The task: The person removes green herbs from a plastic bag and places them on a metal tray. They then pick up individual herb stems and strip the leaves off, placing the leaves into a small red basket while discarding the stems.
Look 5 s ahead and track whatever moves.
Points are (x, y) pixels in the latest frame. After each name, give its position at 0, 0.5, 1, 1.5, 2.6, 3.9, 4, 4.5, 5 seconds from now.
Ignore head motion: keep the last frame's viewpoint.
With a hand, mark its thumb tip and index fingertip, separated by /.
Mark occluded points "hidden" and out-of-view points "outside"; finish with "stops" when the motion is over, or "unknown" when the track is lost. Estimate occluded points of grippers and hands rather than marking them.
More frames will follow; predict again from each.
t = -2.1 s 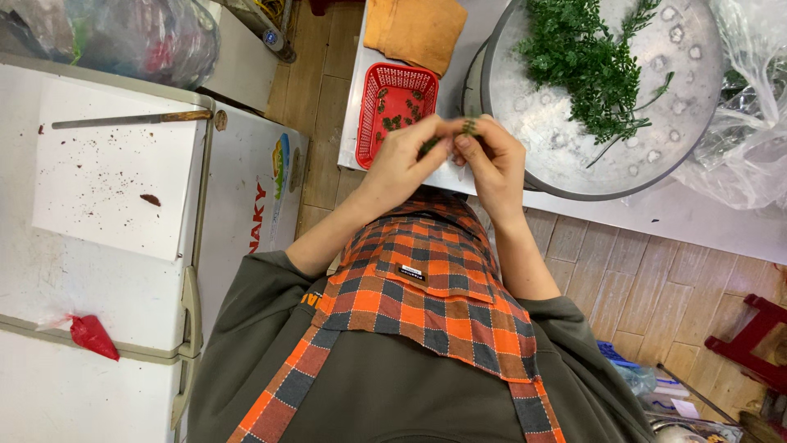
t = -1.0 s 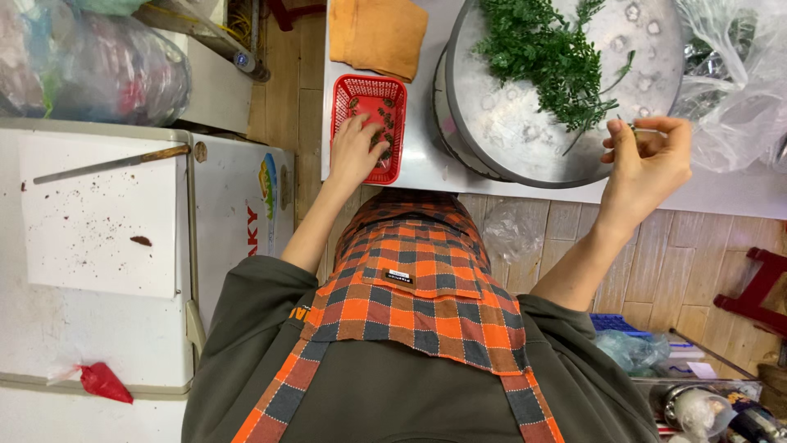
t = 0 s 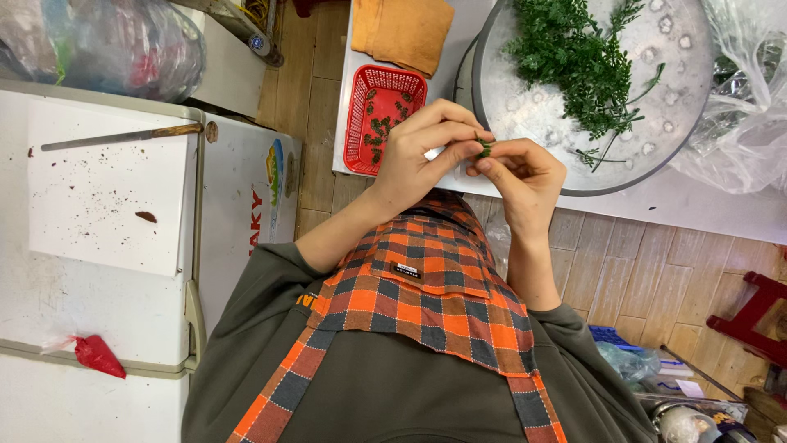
small green herb sprig: (484, 148) (503, 149) (491, 159) (478, 191) hidden hidden hidden hidden hidden
left hand: (478, 146)/(483, 132) (482, 156)/(477, 154) (466, 167)/(457, 164) (467, 192)/(456, 191) (426, 132)/(414, 131) (401, 137)/(397, 110) (410, 134)/(408, 109) (546, 208)/(569, 192) (572, 157)/(606, 128)
right hand: (483, 159)/(488, 150) (527, 139)/(517, 156) (477, 156)/(479, 156) (483, 184)/(483, 190) (433, 137)/(439, 152) (656, 144)/(675, 131) (645, 144)/(671, 122) (625, 129)/(639, 128) (598, 164)/(618, 146)

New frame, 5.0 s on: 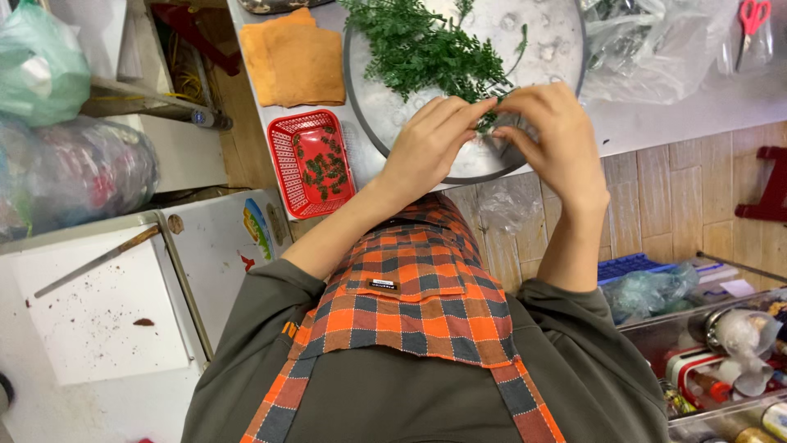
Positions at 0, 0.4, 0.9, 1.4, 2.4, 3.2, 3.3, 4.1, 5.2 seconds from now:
small green herb sprig: (487, 123) (447, 157) (392, 204) hidden hidden hidden hidden hidden hidden
leafy green herb stem: hidden hidden hidden hidden (506, 40) (509, 35) (492, 51) (438, 100) (430, 243)
left hand: (472, 138)/(487, 103) (416, 250)/(393, 240) (363, 211)/(379, 213) (384, 237)/(379, 242) (348, 149)/(336, 139) (493, 46)/(504, 5) (481, 60)/(483, 41) (409, 101)/(441, 105) (390, 262)/(396, 260)
right hand: (501, 135)/(509, 113) (432, 240)/(460, 230) (403, 209)/(396, 210) (422, 231)/(435, 229) (527, 52)/(536, 43) (531, 38)/(538, 29) (526, 56)/(543, 42) (441, 112)/(425, 88) (463, 227)/(469, 238)

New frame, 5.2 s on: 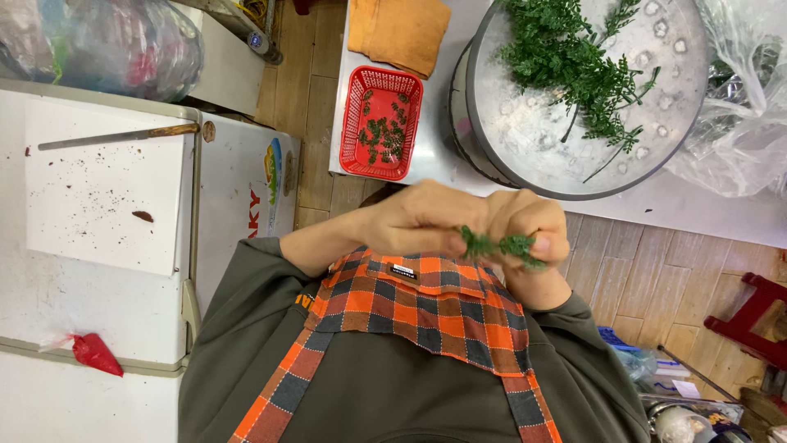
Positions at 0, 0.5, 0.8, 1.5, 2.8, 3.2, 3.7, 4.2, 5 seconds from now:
leafy green herb stem: (499, 246) (542, 198) (501, 169) (484, 217) (476, 138) (571, 197) (478, 175) (607, 232) (485, 118)
left hand: (462, 250)/(458, 250) (412, 129)/(412, 130) (405, 114)/(400, 114) (469, 222)/(463, 219) (462, 148)/(456, 144) (440, 197)/(435, 212) (480, 183)/(488, 167) (439, 231)/(434, 240) (439, 120)/(441, 94)
right hand: (540, 243)/(530, 256) (580, 196)/(540, 227) (529, 166)/(503, 205) (522, 210)/(516, 233) (492, 154)/(491, 170) (603, 179)/(573, 214) (524, 173)/(504, 192) (612, 205)/(584, 232) (494, 144)/(477, 138)

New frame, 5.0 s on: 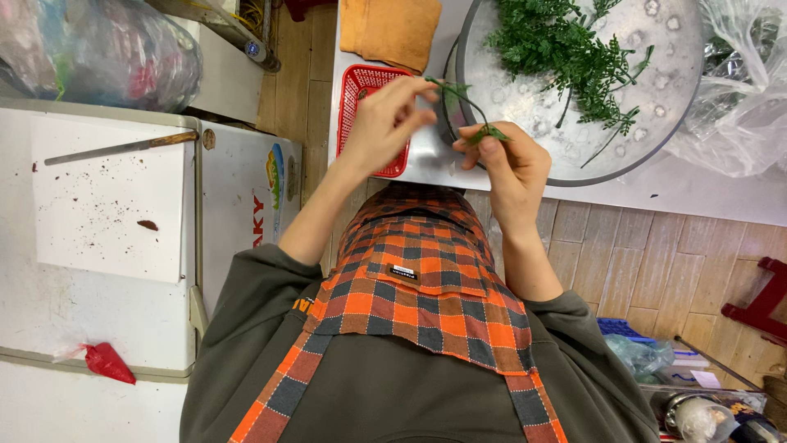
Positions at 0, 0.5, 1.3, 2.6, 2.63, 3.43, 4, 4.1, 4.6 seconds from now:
leafy green herb stem: (475, 111) (461, 154) (517, 210) (437, 89) (442, 90) (395, 59) (419, 111) (418, 103) (332, 61)
left hand: (430, 116)/(430, 90) (462, 189)/(451, 176) (458, 222)/(462, 233) (369, 146)/(371, 148) (367, 130)/(370, 131) (379, 96)/(380, 85) (387, 148)/(381, 156) (371, 148)/(373, 163) (323, 111)/(324, 132)
right hand: (485, 137)/(468, 132) (479, 180)/(482, 202) (545, 197)/(541, 223) (439, 107)/(418, 143) (432, 98)/(412, 120) (387, 90)/(381, 77) (403, 144)/(403, 153) (415, 131)/(421, 141) (368, 109)/(361, 101)

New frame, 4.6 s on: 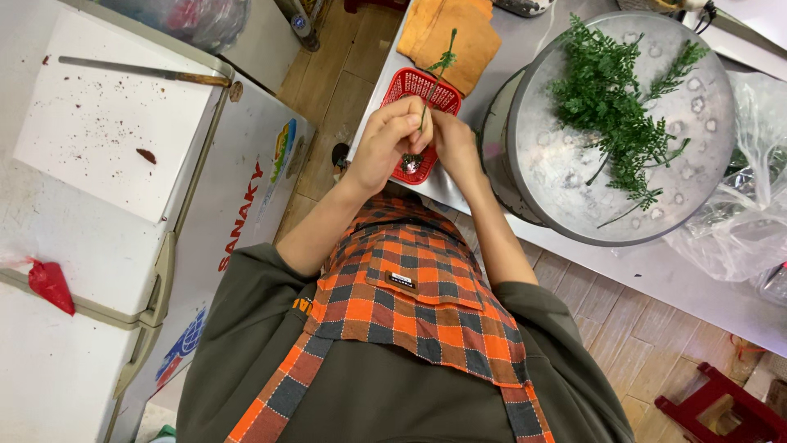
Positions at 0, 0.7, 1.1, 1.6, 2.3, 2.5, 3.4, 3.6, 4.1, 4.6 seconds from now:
leafy green herb stem: (437, 76) (533, 124) (693, 156) (681, 190) stops
leafy green herb stem: hidden hidden hidden hidden (612, 134) (582, 154) (527, 155) (536, 219) (595, 259) (530, 174)
left hand: (414, 120)/(405, 139) (442, 146)/(435, 160) (442, 126)/(452, 129) (435, 137)/(435, 122) (544, 137)/(562, 90) (577, 134)/(587, 117) (525, 146)/(508, 137) (514, 206)/(497, 215) (468, 149)/(467, 176) (453, 139)/(454, 127)
right hand: (431, 125)/(427, 115) (540, 132)/(507, 157) (679, 162)/(655, 156) (665, 174)/(684, 167) (662, 160)/(675, 156) (632, 175)/(647, 178) (526, 169)/(528, 187) (561, 216)/(551, 227) (612, 247)/(585, 258) (538, 163)/(528, 196)

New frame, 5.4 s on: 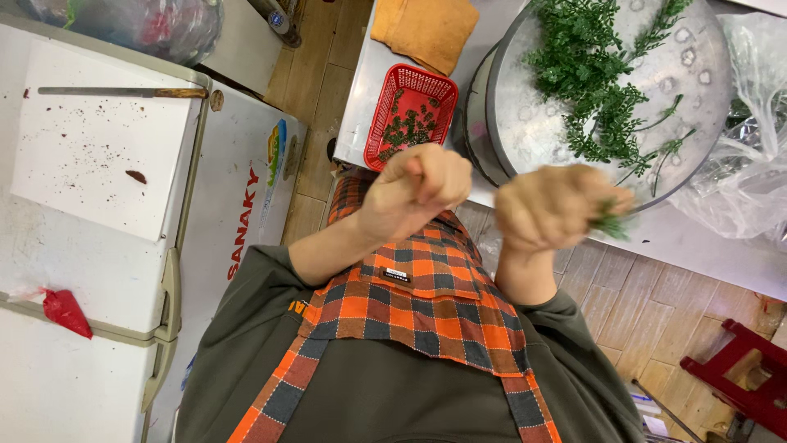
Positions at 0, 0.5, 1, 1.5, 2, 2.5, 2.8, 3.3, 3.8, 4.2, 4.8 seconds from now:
leafy green herb stem: (607, 219) (516, 161) (449, 142) (440, 173) (446, 185) (544, 179) (494, 158) (604, 193) (511, 138) (485, 131) (501, 162)
left hand: (426, 174)/(432, 205) (429, 129)/(430, 104) (462, 152)/(462, 142) (451, 186)/(447, 172) (444, 204)/(435, 197) (455, 170)/(470, 162) (482, 165)/(495, 146) (442, 160)/(445, 179) (443, 116)/(452, 97) (481, 143)/(477, 128) (465, 163)/(482, 164)
right hand: (600, 191)/(585, 219) (529, 158)/(525, 163) (458, 150)/(466, 147) (449, 180)/(461, 165) (451, 196)/(466, 188) (566, 170)/(543, 215) (519, 152)/(511, 200) (614, 166)/(588, 206) (516, 144)/(517, 120) (490, 165)/(483, 155) (544, 173)/(510, 176)

